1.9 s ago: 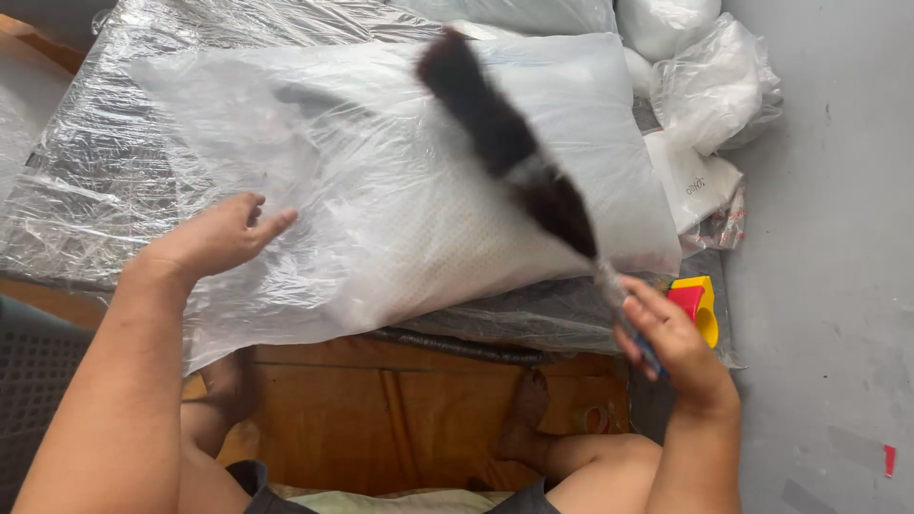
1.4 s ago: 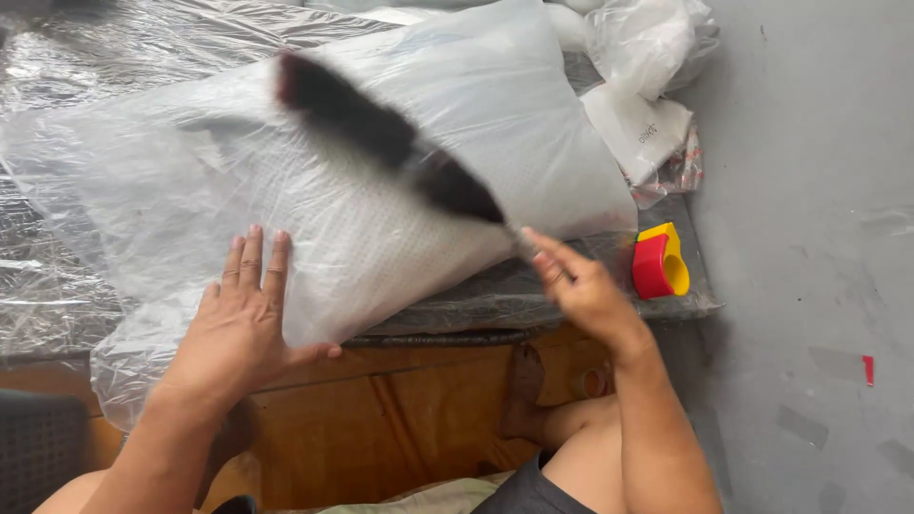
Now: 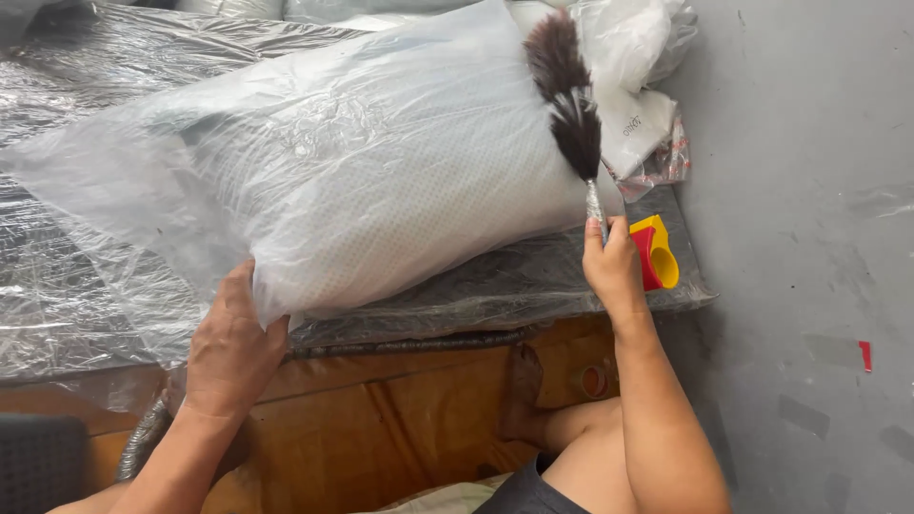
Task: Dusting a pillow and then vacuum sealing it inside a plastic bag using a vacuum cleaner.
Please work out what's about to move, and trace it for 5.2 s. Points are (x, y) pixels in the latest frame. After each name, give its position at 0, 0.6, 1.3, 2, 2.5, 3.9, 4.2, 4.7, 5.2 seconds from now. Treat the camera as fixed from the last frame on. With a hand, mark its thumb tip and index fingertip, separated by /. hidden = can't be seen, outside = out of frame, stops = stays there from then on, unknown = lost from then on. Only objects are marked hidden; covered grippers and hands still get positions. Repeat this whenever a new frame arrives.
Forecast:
dark feather duster: (576, 131) (415, 173) (532, 139) (621, 127) (483, 162) (358, 316) (543, 110) (506, 73) (648, 100)
white pillow in a translucent plastic bag: (364, 168) (385, 139) (378, 134) (372, 138) (399, 181) (404, 177) (397, 192) (403, 201) (407, 191)
left hand: (282, 315)/(248, 266) (250, 228)/(235, 219) (242, 188)/(233, 194) (258, 228)/(246, 215) (341, 316)/(322, 282) (272, 281)/(220, 265) (288, 294)/(229, 247) (297, 295)/(237, 248) (300, 294)/(240, 248)
right hand: (590, 221)/(595, 227) (522, 281)/(530, 248) (581, 258)/(589, 237) (615, 232)/(623, 226) (508, 269)/(487, 273) (518, 326)/(491, 321) (603, 190)/(603, 182) (556, 123)/(562, 106) (643, 151)/(655, 135)

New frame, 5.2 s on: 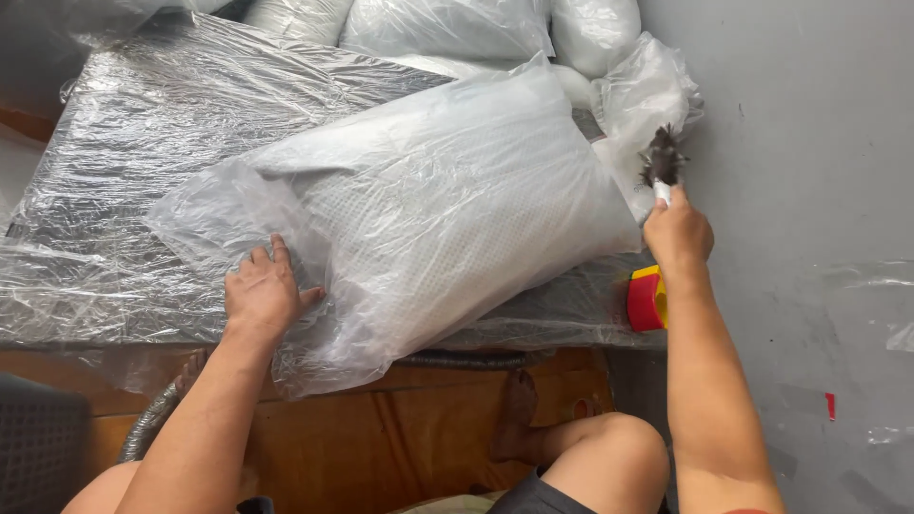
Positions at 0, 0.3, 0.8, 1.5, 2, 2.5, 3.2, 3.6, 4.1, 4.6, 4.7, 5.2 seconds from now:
dark feather duster: (663, 163) (449, 266) (368, 342) (401, 374) (540, 265) (420, 248) (638, 167) (476, 248) (458, 240) (431, 307) (513, 236) (666, 240)
white pillow in a translucent plastic bag: (436, 211) (448, 208) (442, 196) (437, 209) (439, 218) (455, 204) (448, 208) (467, 199) (462, 209) (455, 213) stops
left hand: (322, 292)/(274, 240) (320, 295)/(266, 247) (309, 308)/(271, 274) (325, 362)/(288, 304) (329, 358)/(311, 305) (307, 339)/(315, 336) (318, 332)/(320, 319) (352, 339)/(335, 308) (354, 358)/(345, 338) (347, 351)/(337, 313) stops
right hand: (654, 206)/(665, 194) (509, 378)/(510, 330) (402, 406)/(410, 351) (467, 461)/(468, 415) (574, 354)/(584, 319) (502, 291)/(496, 251) (641, 219)/(651, 205) (516, 353)/(514, 313) (471, 389)/(469, 346) (504, 376)/(502, 340) (564, 336)/(564, 304) (631, 297)/(643, 282)

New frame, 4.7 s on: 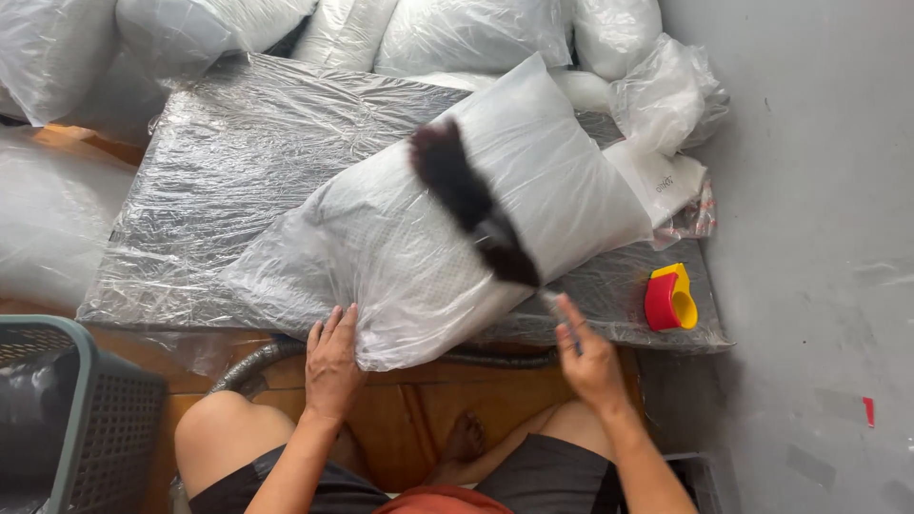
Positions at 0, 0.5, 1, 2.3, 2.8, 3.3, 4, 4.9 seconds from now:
dark feather duster: (491, 236) (664, 237) (656, 224) (660, 229) (660, 229) (660, 229) (660, 229) (648, 230)
white pillow in a translucent plastic bag: (457, 214) (457, 221) (457, 224) (486, 231) (494, 222) (488, 203) (445, 203) (414, 219)
left hand: (358, 348)/(353, 308) (362, 346)/(350, 313) (371, 336)/(354, 309) (416, 336)/(344, 319) (424, 313)/(419, 298) (425, 300)/(397, 285) (365, 324)/(381, 317) (320, 305)/(249, 280)
right hand: (564, 334)/(564, 303) (642, 297)/(656, 281) (609, 283)/(636, 266) (505, 386)/(478, 362) (494, 359)/(500, 341) (392, 320)/(407, 258) (393, 358)/(386, 314) (615, 285)/(636, 282)

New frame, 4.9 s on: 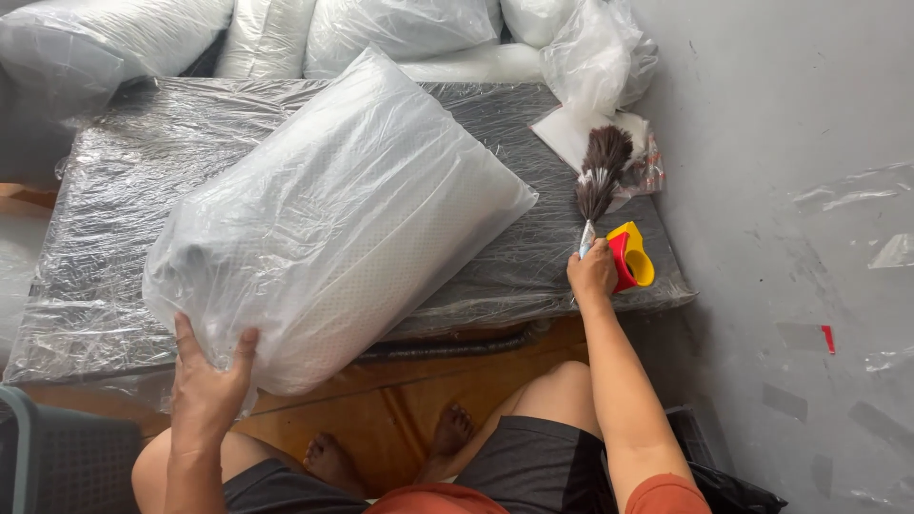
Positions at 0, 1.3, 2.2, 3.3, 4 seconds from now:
dark feather duster: (596, 191) (275, 221) (399, 244) (292, 290) (510, 121)
white pillow in a translucent plastic bag: (336, 226) (330, 227) (338, 214) (349, 208) (335, 220)
left hand: (249, 332)/(175, 318) (225, 330)/(181, 313) (228, 296)/(195, 278) (245, 312)/(227, 306) (237, 315)/(205, 296)
right hand: (576, 251)/(597, 245) (413, 220)/(408, 198) (459, 348)/(462, 311) (422, 354)/(410, 311) (519, 181)/(527, 154)

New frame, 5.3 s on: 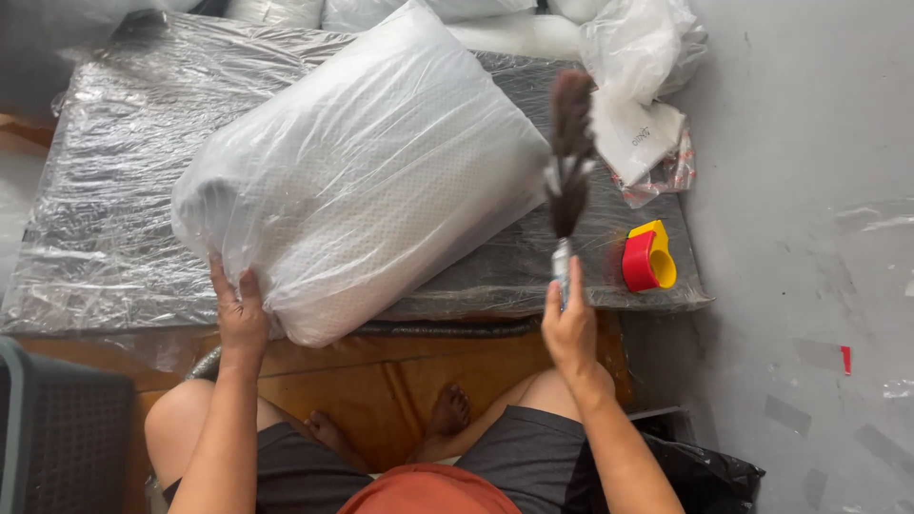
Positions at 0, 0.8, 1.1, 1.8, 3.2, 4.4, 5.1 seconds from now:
dark feather duster: (567, 183) (455, 232) (443, 195) (385, 67) (498, 181) (371, 210) (544, 95)
white pillow in a translucent plastic bag: (360, 178) (389, 190) (386, 184) (384, 193) (398, 185) (335, 161) (320, 203)
left hand: (249, 270)/(217, 251) (374, 347)/(307, 317) (376, 345)/(310, 322) (377, 350)/(310, 321) (363, 344)/(309, 325) (232, 290)/(208, 276) (157, 288)/(145, 276)
right hand: (548, 294)/(563, 266) (511, 362)/(514, 320) (498, 317)/(500, 277) (465, 107)/(472, 92) (537, 286)/(534, 291) (495, 296)/(502, 281) (564, 191)/(574, 180)

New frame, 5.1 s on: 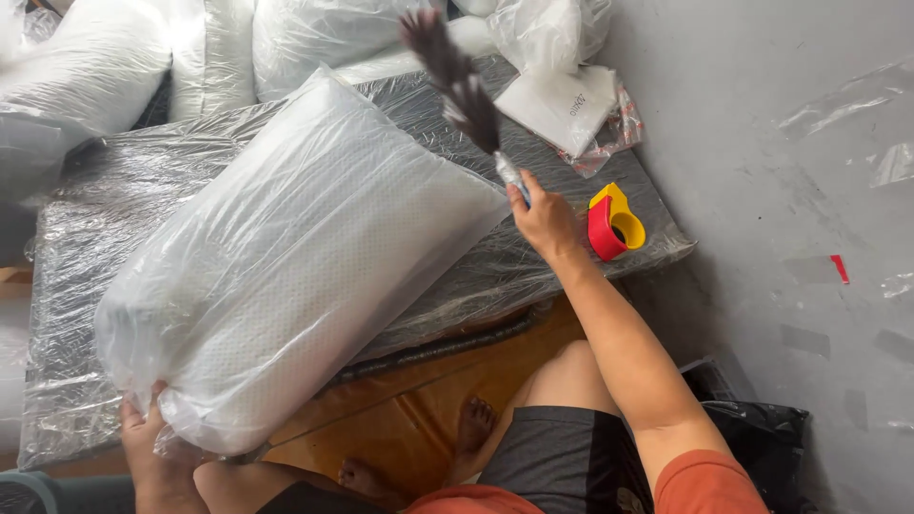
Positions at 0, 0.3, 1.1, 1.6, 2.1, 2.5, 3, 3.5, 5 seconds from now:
dark feather duster: (468, 107) (396, 111) (420, 167) (415, 127) (342, 377) (355, 380) (370, 308) (269, 382) (492, 184)
white pillow in a translucent plastic bag: (293, 264) (279, 264) (271, 263) (174, 186) (306, 275) (312, 278) (311, 288) (320, 277) (351, 210)
left hand: (157, 389)/(145, 380) (157, 394)/(112, 388) (125, 387)/(90, 370) (102, 298)/(74, 269) (162, 396)/(147, 401) (199, 407)/(173, 419) (195, 418)/(175, 436) (238, 428)/(214, 435) (322, 296)/(303, 288)
right hand: (514, 191)/(522, 176) (455, 192)/(461, 166) (412, 289)/(427, 294) (425, 248)/(414, 254) (473, 376)/(483, 363) (490, 408)/(489, 369) (500, 347)/(495, 311) (427, 338)/(406, 300) (536, 303)/(539, 271)

